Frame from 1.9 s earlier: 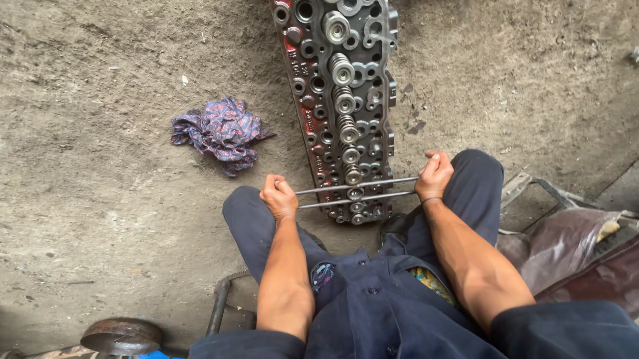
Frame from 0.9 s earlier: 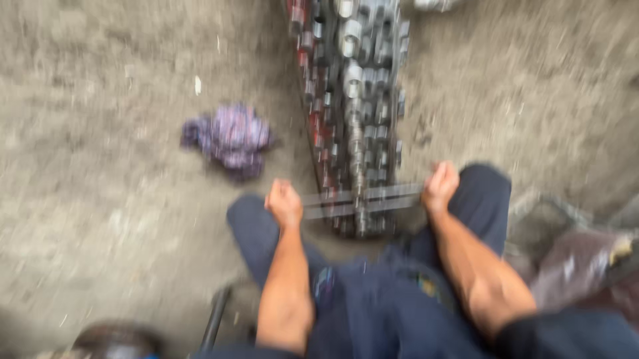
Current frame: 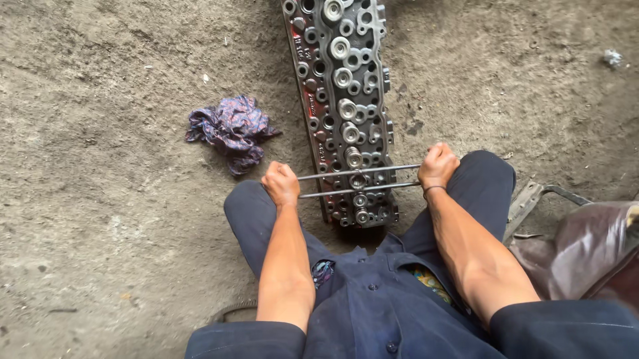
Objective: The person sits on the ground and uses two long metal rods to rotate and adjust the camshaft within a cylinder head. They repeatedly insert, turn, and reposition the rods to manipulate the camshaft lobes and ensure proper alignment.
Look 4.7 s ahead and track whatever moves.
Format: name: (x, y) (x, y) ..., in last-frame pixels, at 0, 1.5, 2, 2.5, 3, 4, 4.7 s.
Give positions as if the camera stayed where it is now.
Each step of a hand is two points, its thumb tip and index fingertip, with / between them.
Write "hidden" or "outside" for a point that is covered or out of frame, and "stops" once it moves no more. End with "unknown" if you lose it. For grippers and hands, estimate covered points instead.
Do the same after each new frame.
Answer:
twin metal rod tool: (358, 182) (345, 178) (348, 176) (349, 172) (352, 172) (353, 172) (357, 164)
left hand: (282, 164)/(286, 168) (261, 167)/(267, 161) (263, 162)/(269, 158) (263, 154)/(268, 151) (265, 150)/(270, 147) (271, 146)/(277, 142) (276, 138)/(281, 137)
right hand: (439, 143)/(431, 148) (342, 209)/(345, 208) (340, 202)/(349, 201) (343, 193)/(351, 190) (350, 180)/(355, 177) (354, 171)/(369, 166) (357, 168)/(371, 164)

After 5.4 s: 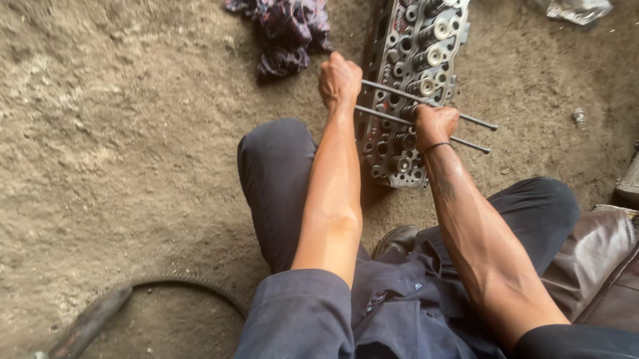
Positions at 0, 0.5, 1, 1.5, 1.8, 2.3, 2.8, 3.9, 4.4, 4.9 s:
twin metal rod tool: (417, 112) (410, 110) (409, 114) (404, 114) (404, 111) (412, 111) (410, 114) (401, 104) (397, 121) (396, 113)
left hand: (345, 62)/(341, 64) (339, 60)/(340, 65) (338, 60)/(336, 64) (343, 54)/(336, 61) (348, 49)/(340, 56) (364, 43)/(347, 61) (363, 46)/(351, 63) (349, 50)/(346, 54) (343, 63)/(336, 74) (343, 48)/(334, 61)
right hand: (421, 113)/(425, 116) (418, 111)/(420, 113) (431, 110)/(433, 111) (473, 118)/(464, 130) (473, 114)/(462, 128) (487, 102)/(463, 125) (478, 114)/(461, 129) (457, 116)/(441, 122) (466, 119)/(449, 131) (470, 113)/(459, 124)

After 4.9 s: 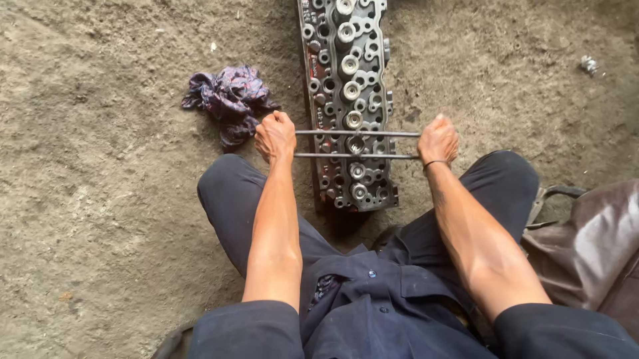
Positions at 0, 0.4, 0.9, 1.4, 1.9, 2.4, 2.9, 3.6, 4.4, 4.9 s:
twin metal rod tool: (355, 145) (354, 138) (356, 139) (358, 139) (358, 137) (360, 132) (363, 130) (365, 130) (367, 130) (364, 136)
right hand: (439, 113)/(436, 124) (354, 139)/(352, 140) (351, 144)/(353, 144) (359, 134)/(355, 133) (357, 137)/(353, 137) (355, 137)/(355, 139) (357, 137)/(362, 137) (356, 137)/(359, 136) (360, 130)/(364, 123) (355, 137)/(369, 131)

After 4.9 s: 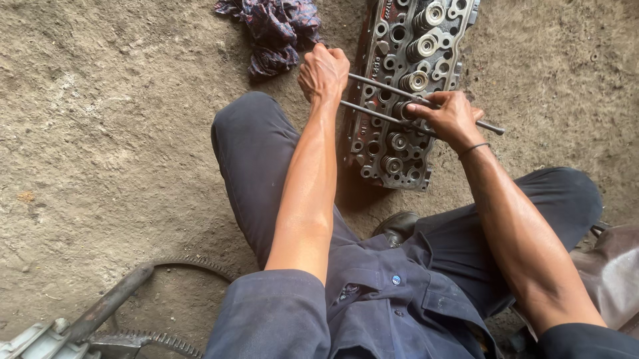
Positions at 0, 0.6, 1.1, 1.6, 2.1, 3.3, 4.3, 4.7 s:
twin metal rod tool: (411, 112) (407, 111) (405, 113) (405, 113) (404, 115) (403, 117) (405, 114) (396, 113)
left hand: (329, 49)/(328, 61) (332, 45)/(327, 55) (330, 47)/(328, 61) (329, 52)/(324, 61) (330, 55)/(324, 65) (330, 56)/(322, 65) (346, 47)/(338, 66) (334, 56)/(328, 68)
right hand: (407, 108)/(419, 108) (405, 108)/(417, 110) (404, 111)/(415, 111) (404, 114)/(414, 111) (402, 115)/(411, 114) (484, 109)/(477, 129) (481, 106)/(468, 125) (468, 109)/(454, 126)

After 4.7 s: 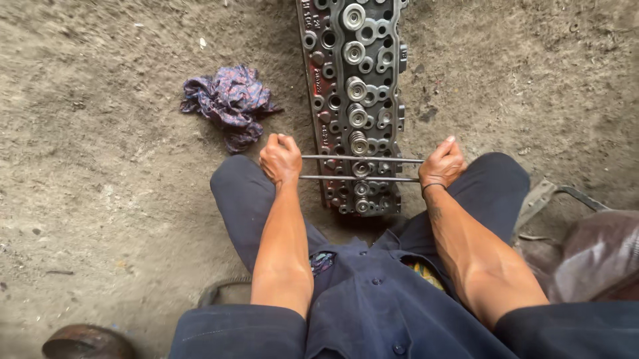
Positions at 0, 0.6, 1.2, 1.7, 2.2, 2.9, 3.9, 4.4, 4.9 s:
left hand: (283, 133)/(283, 142) (284, 134)/(284, 139) (282, 137)/(284, 143) (282, 141)/(284, 147) (281, 147)/(283, 152) (283, 155)/(285, 158) stops
right hand: (451, 135)/(440, 149) (441, 142)/(430, 152) (441, 142)/(431, 153) (436, 134)/(428, 146) (435, 139)/(428, 151) (437, 133)/(430, 144) stops

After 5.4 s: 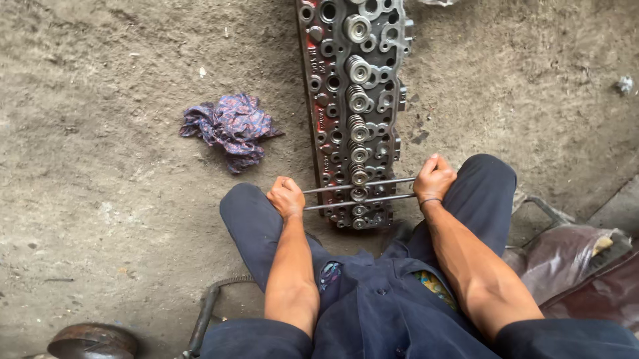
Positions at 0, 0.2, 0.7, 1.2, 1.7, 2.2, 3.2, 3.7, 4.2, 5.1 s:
twin metal rod tool: (358, 193) (360, 190) (366, 184) (360, 181) (356, 171) (353, 195) (344, 191) stops
left hand: (286, 181)/(290, 181) (288, 182)/(291, 181) (293, 185)/(297, 184) (290, 183)/(295, 182) (285, 170)/(291, 171) (275, 185)/(280, 183) (264, 188)/(269, 182) (265, 184)/(268, 180) (261, 184)/(259, 181) (272, 174)/(274, 172)
right hand: (434, 154)/(429, 165) (434, 140)/(429, 153) (433, 128)/(429, 141) (430, 127)/(429, 140) (432, 137)/(429, 146) (436, 170)/(437, 169) (338, 219)/(342, 219) (371, 202)/(370, 201) (428, 174)/(435, 169) (426, 155)/(414, 152)

